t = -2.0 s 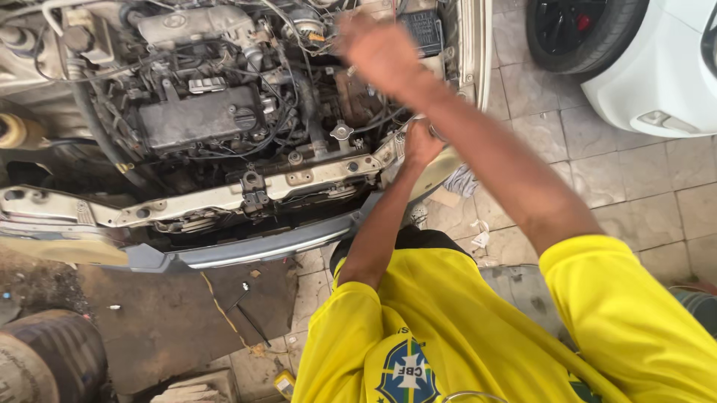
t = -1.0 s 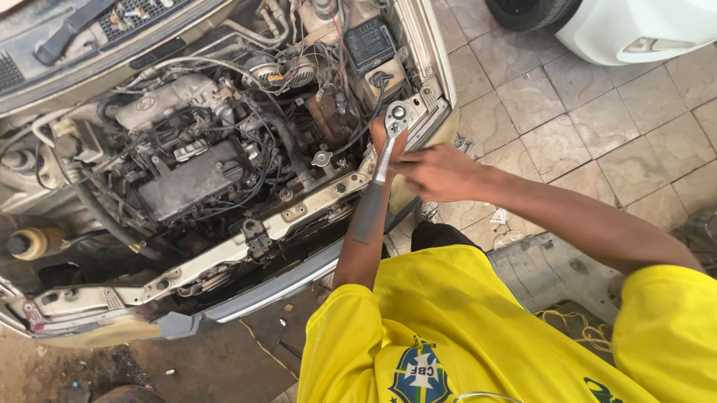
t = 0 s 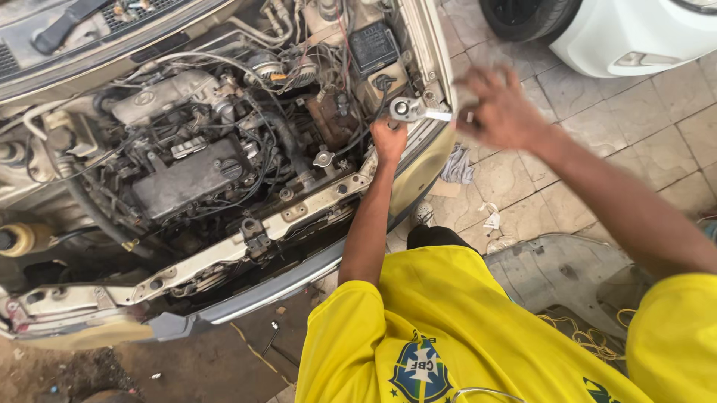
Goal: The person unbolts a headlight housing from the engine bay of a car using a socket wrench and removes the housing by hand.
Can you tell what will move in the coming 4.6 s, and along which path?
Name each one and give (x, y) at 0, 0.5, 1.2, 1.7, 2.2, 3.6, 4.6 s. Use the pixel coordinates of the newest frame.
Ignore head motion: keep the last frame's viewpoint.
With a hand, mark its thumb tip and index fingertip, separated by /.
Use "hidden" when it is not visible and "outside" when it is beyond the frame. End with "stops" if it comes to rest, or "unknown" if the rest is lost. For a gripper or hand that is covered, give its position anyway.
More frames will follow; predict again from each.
chrome ratchet socket wrench with black grip and extension: (439, 115) (332, 135) (435, 114) (335, 129) (409, 85) (396, 88) (392, 92)
left hand: (403, 118)/(397, 123) (382, 125)/(387, 113) (401, 122)/(397, 123) (391, 131)/(391, 130) (396, 124)/(388, 129) (390, 110)/(387, 111) (390, 123)/(386, 124)
right hand: (454, 129)/(464, 124) (333, 159)/(342, 146) (443, 117)/(463, 119) (334, 173)/(351, 151) (408, 63)/(428, 64) unknown

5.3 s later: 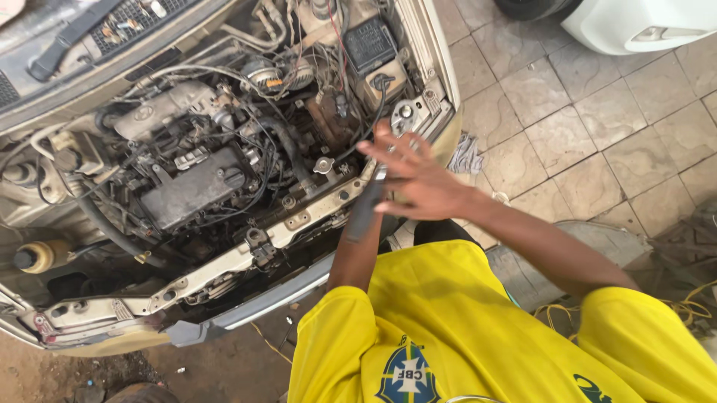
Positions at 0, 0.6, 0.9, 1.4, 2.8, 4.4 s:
chrome ratchet socket wrench with black grip and extension: (381, 170) (402, 89) (434, 137) (337, 120) (315, 129) (397, 100)
left hand: (407, 138)/(397, 134) (399, 132)/(393, 143) (399, 134)/(396, 137) (402, 142)/(395, 136) (390, 118)/(383, 116) (400, 131)/(396, 130)
right hand: (381, 214)/(395, 196) (382, 66)/(411, 68) (439, 157)/(455, 152) (327, 165)/(337, 142) (308, 160)/(341, 147) unknown

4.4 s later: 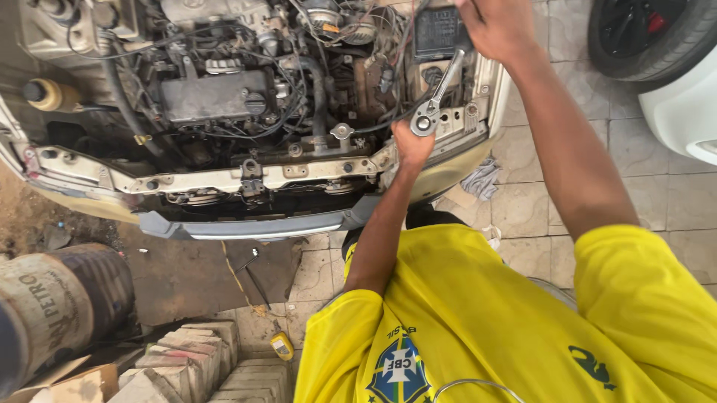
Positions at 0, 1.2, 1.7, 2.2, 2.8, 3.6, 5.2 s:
chrome ratchet socket wrench with black grip and extension: (445, 83) (481, 112) (446, 81) (464, 92) (465, 138) (450, 71) (471, 97)
left hand: (432, 115)/(428, 113) (460, 149)/(450, 142) (429, 116)/(423, 103) (433, 116)/(427, 115) (434, 110)/(428, 108) (434, 111)/(429, 102) (440, 113)/(430, 101)

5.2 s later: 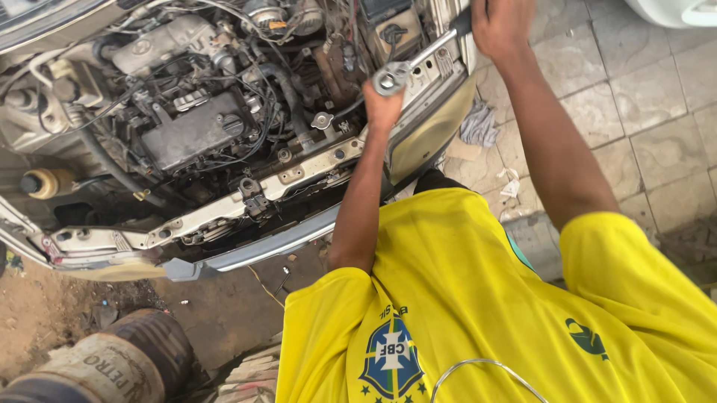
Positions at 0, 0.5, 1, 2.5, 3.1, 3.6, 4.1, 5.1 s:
chrome ratchet socket wrench with black grip and extension: (427, 53) (399, 33) (426, 51) (408, 29) (430, 29) (433, 36) (444, 51) (476, 39)
left hand: (404, 80)/(391, 72) (388, 73)/(369, 68) (400, 74)/(391, 68) (408, 80)/(395, 76) (411, 61)/(405, 60) (408, 60)/(403, 65) (407, 60)/(399, 59) (329, 203)/(324, 202)

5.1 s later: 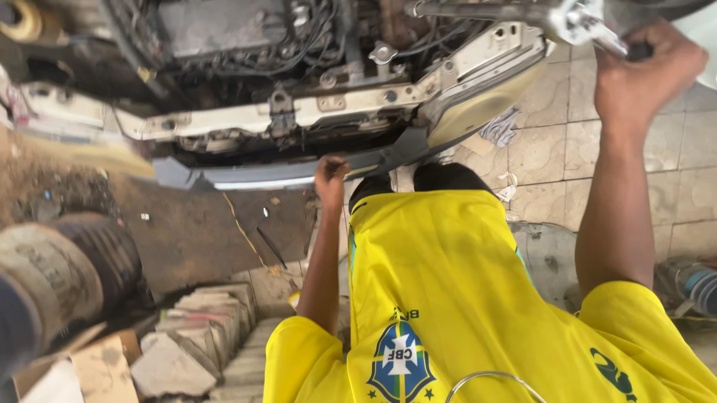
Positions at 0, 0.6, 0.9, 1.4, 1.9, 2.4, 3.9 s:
chrome ratchet socket wrench with black grip and extension: (588, 28) (509, 132) (499, 97) (482, 96) (473, 100) (485, 79) (470, 124)
left hand: (346, 164)/(341, 161) (412, 141)/(405, 128) (417, 98)/(411, 84) (420, 98)/(417, 83) (423, 96)/(421, 79) (425, 99)/(422, 84) (414, 106)/(416, 91)
right hand: (607, 50)/(617, 53) (512, 147)/(532, 154) (512, 113)/(533, 116) (500, 113)/(523, 111) (496, 128)/(506, 119) (508, 108)/(516, 99) (489, 143)/(497, 130)

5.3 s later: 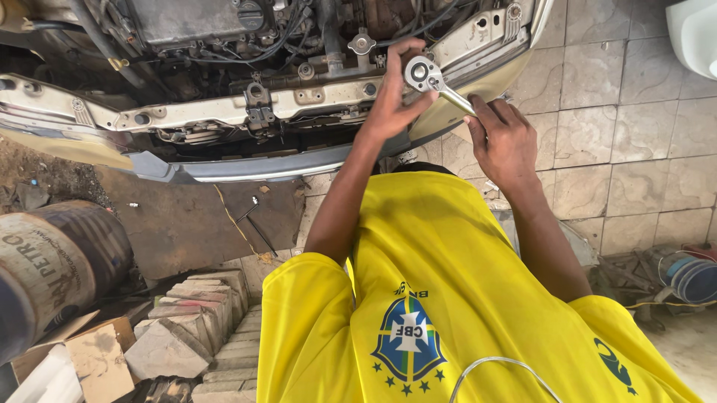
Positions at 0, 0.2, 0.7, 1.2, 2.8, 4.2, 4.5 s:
chrome ratchet socket wrench with black grip and extension: (450, 96) (451, 97) (473, 74) (435, 38) (456, 68) (452, 39) (447, 38)
left hand: (437, 92)/(417, 44) (433, 86)/(431, 73) (446, 100)/(441, 90) (416, 75)/(414, 62) (424, 74)/(418, 73) (435, 46)/(402, 38) (424, 49)/(390, 36)
right hand: (467, 118)/(471, 96) (467, 118)/(473, 100) (508, 23)/(509, 20) (478, 6)/(474, 3) (507, 65)/(507, 63) (493, 18)/outside (492, 16)/(501, 4)

